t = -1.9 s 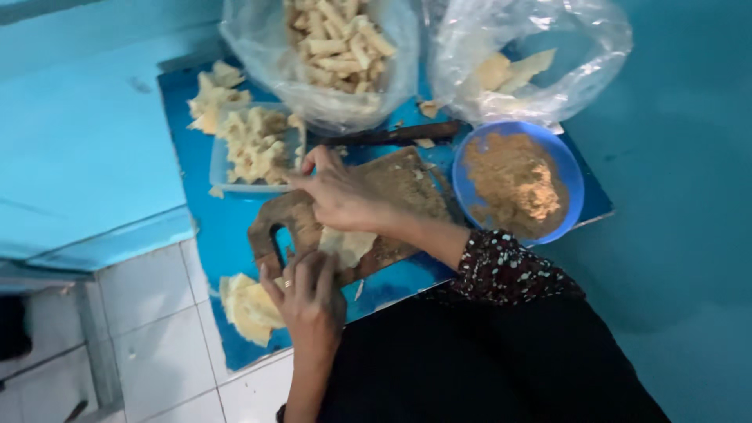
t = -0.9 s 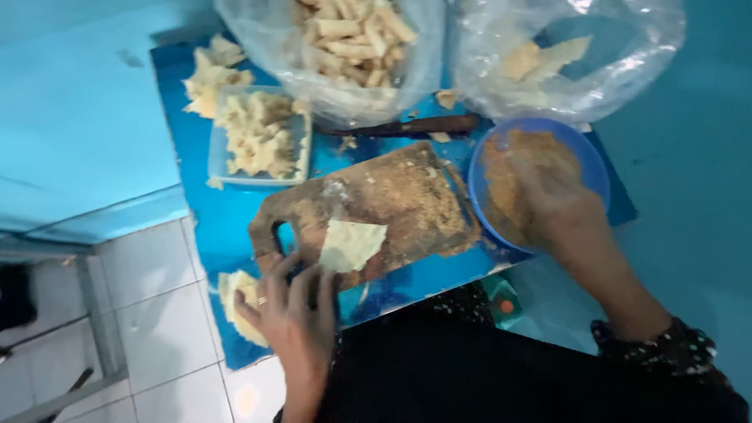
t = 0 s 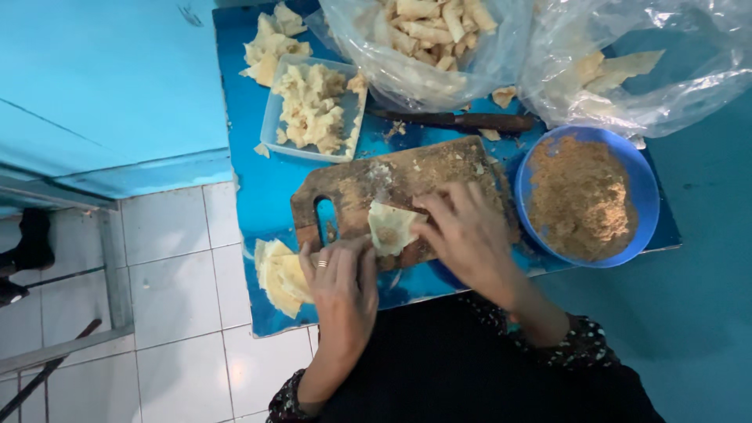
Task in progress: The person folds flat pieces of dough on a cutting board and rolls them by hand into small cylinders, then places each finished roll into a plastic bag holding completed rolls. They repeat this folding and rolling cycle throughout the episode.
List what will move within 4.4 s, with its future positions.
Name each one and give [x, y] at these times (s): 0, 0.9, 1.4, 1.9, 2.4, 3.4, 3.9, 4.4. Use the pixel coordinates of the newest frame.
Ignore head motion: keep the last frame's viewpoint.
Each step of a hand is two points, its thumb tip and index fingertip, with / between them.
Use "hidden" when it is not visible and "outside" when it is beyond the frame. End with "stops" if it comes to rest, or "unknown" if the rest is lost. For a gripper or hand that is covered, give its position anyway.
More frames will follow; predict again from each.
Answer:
thin pale dough wrapper: [394, 228] [381, 222] [378, 217] [385, 232] [383, 231] [375, 217] hidden hidden
stack of yellow dough wrappers: [281, 276] [281, 276] [281, 276] [281, 276] [281, 276] [281, 276] [300, 287] [268, 282]
left hand: [370, 253]/[365, 244] [370, 252]/[373, 229] [369, 239]/[369, 230] [377, 251]/[373, 243] [377, 253]/[378, 239] [284, 267]/[272, 252] [303, 262]/[299, 254] [295, 275]/[275, 252]
right hand: [415, 227]/[417, 200] [403, 257]/[394, 236] [391, 227]/[393, 218] [397, 244]/[399, 233] [397, 243]/[395, 233] [384, 217]/[387, 202] [356, 200]/[341, 152] [418, 221]/[407, 198]

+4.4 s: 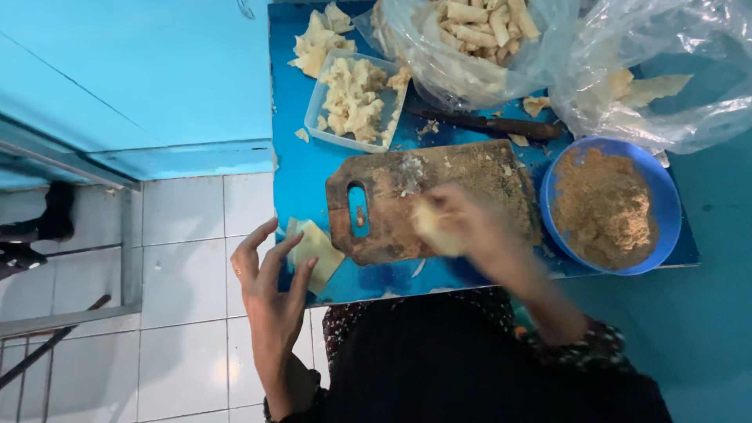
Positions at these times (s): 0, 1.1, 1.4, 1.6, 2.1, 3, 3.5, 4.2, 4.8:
torn dough wrapper scrap: [435, 226] [396, 216] [390, 218] [416, 177] hidden hidden hidden hidden hidden
thin pale dough wrapper: hidden [366, 233] [327, 242] [330, 247] [383, 231] [413, 220] stops
left hand: [315, 259]/[299, 234] [351, 242]/[351, 236] [315, 254]/[315, 250] [313, 254]/[313, 250] [366, 264]/[363, 260] [400, 252]/[402, 224] [405, 253]/[406, 222] [405, 258]/[405, 228] [388, 255]/[393, 227]
right hand: [439, 218]/[431, 195] [424, 215]/[428, 194] [399, 220]/[409, 211] [426, 187]/[435, 168] [422, 242]/[418, 196] [420, 207]/[416, 171] [394, 142]/[391, 141] [429, 246]/[396, 206] [397, 166]/[376, 135]

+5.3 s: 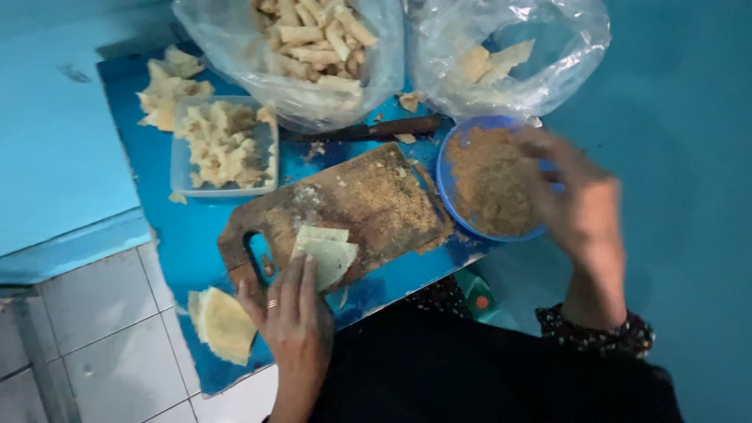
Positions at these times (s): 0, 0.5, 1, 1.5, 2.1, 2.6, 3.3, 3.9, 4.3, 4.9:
blue bowl of brown filling: [499, 177] [477, 173] [485, 166] stops
left hand: [306, 291]/[308, 259] [285, 291]/[288, 267] [286, 290]/[278, 272] [301, 297]/[287, 293] [307, 276]/[294, 274] [315, 268]/[308, 270] [328, 290]/[323, 268] [320, 255]/[307, 258] [317, 257]/[312, 253] [320, 248]/[313, 240]
right hand: [524, 163]/[526, 135] [539, 200]/[569, 156] [498, 189]/[498, 158] [493, 178]/[493, 160] [329, 271]/[315, 258] [357, 242]/[367, 231] [355, 270]/[338, 256] [335, 250]/[339, 231] [342, 256]/[344, 243] [335, 248]/[333, 238]

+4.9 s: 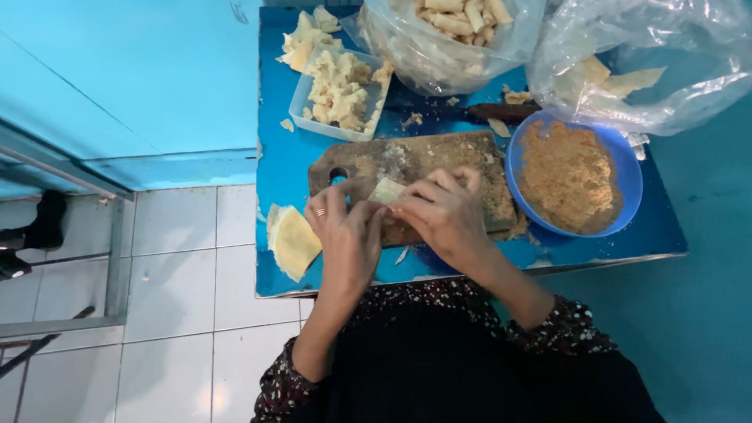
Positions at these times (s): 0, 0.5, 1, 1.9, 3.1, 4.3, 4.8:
left hand: [381, 212]/[377, 202] [370, 218]/[366, 181] [378, 215]/[365, 183] [467, 347]/[475, 293] [427, 307]/[431, 262] [364, 218]/[350, 214] [371, 210]/[365, 207]
right hand: [395, 215]/[396, 206] [387, 204]/[390, 194] [378, 170]/[399, 155] [380, 189]/[376, 140] [437, 167]/[433, 153] [455, 193]/[465, 160] [408, 200]/[424, 180]

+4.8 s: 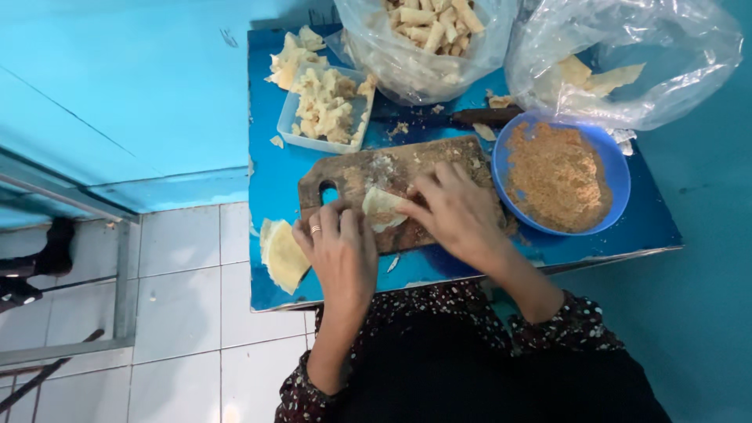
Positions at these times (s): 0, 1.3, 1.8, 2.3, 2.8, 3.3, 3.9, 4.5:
thin pale dough wrapper: [384, 208] [377, 197] [375, 191] [379, 206] [376, 202] [372, 204] [377, 190] hidden
left hand: [365, 219]/[359, 217] [372, 229]/[374, 216] [368, 205]/[362, 187] [367, 220]/[370, 208] [369, 216]/[365, 204] [349, 211]/[348, 182] [266, 243]/[252, 226] [286, 248]/[261, 207]
right hand: [401, 208]/[416, 187] [398, 212]/[392, 201] [389, 205]/[389, 197] [395, 217]/[397, 207] [387, 207]/[389, 197] [380, 207]/[382, 199] [369, 175]/[381, 166] [423, 34]/outside

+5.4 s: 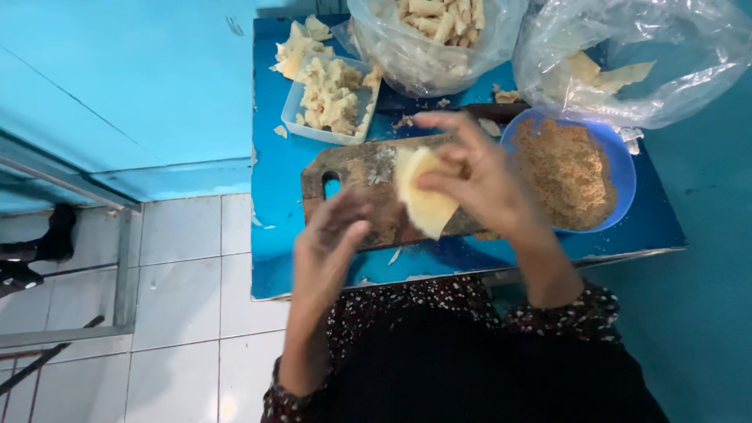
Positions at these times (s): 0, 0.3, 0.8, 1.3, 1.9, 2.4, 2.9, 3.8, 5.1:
stack of yellow dough wrappers: [425, 192] [381, 209] [380, 207] [379, 211] [313, 225] [355, 228] [363, 220] [304, 230] [359, 229]
thin pale dough wrapper: hidden hidden hidden hidden hidden hidden hidden [382, 209] [396, 198]
left hand: [364, 227]/[356, 197] [362, 215]/[365, 209] [382, 227]/[375, 216] [380, 228]/[373, 219] [297, 233]/[296, 219] [345, 234]/[353, 225] [370, 237]/[366, 225] [284, 235]/[288, 221] [356, 236]/[356, 224]
right hand: [418, 187]/[422, 123] [390, 206]/[399, 146] [398, 226]/[399, 192] [399, 226]/[404, 200] [396, 217]/[397, 191] [386, 222]/[379, 213] [389, 234]/[389, 226] [388, 226]/[396, 208] [402, 220]/[401, 215]

